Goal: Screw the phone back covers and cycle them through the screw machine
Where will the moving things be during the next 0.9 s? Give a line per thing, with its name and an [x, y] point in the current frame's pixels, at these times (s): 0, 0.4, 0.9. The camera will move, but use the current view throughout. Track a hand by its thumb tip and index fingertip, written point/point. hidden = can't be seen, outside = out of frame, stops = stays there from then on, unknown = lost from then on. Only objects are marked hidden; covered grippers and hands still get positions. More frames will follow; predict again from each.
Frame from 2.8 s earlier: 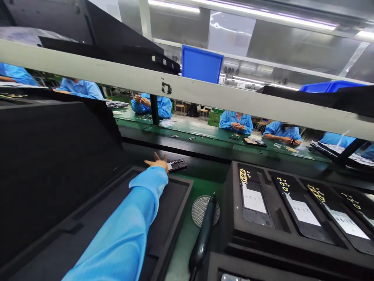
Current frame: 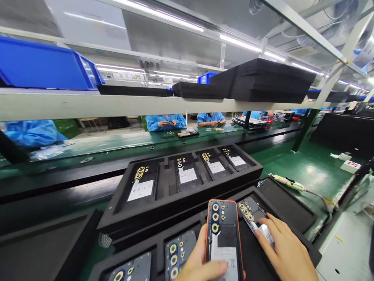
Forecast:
orange-framed phone: [224, 242] [218, 249] [219, 246]
left hand: [227, 259]/[217, 222] [199, 223]/[220, 219] [196, 225]/[214, 216]

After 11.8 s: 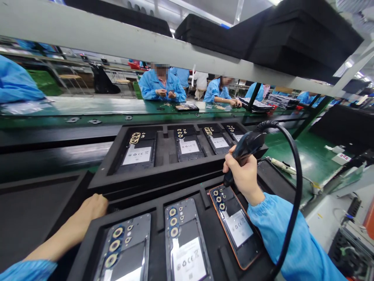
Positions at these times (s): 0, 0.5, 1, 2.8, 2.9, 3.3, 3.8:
dark electric screwdriver: [243, 153] [219, 236] hidden hidden hidden hidden hidden
gray phone with white label: hidden hidden hidden outside outside [321, 261] [218, 224]
right hand: [226, 154]/[229, 152] [216, 196]/[216, 201] unknown

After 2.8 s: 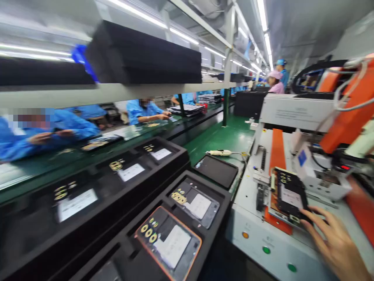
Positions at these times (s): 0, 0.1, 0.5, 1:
gray phone with white label: [289, 194] [283, 197] [235, 222] outside

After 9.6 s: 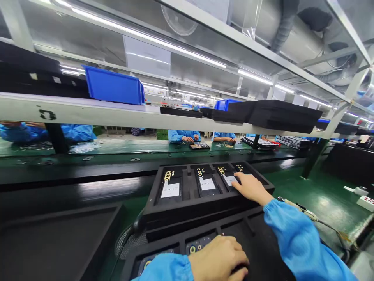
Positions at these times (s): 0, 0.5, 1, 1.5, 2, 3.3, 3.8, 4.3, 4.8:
black phone with gold camera rings: [228, 177] [227, 176] [263, 199] [253, 243] [251, 247] [246, 244] [239, 237] [240, 242] [251, 249]
left hand: outside/[246, 272] outside/[247, 272] [250, 255]/[253, 252] [262, 276]/[250, 247] outside/[253, 249] [249, 254]/[243, 242] [256, 263]/[254, 259] [255, 268]/[253, 247] [234, 242]/[232, 242]
right hand: [233, 183]/[234, 178] [228, 172]/[231, 171] [265, 186]/[260, 180] [260, 209]/[251, 207] [261, 214]/[250, 209] [251, 223]/[242, 216] unknown

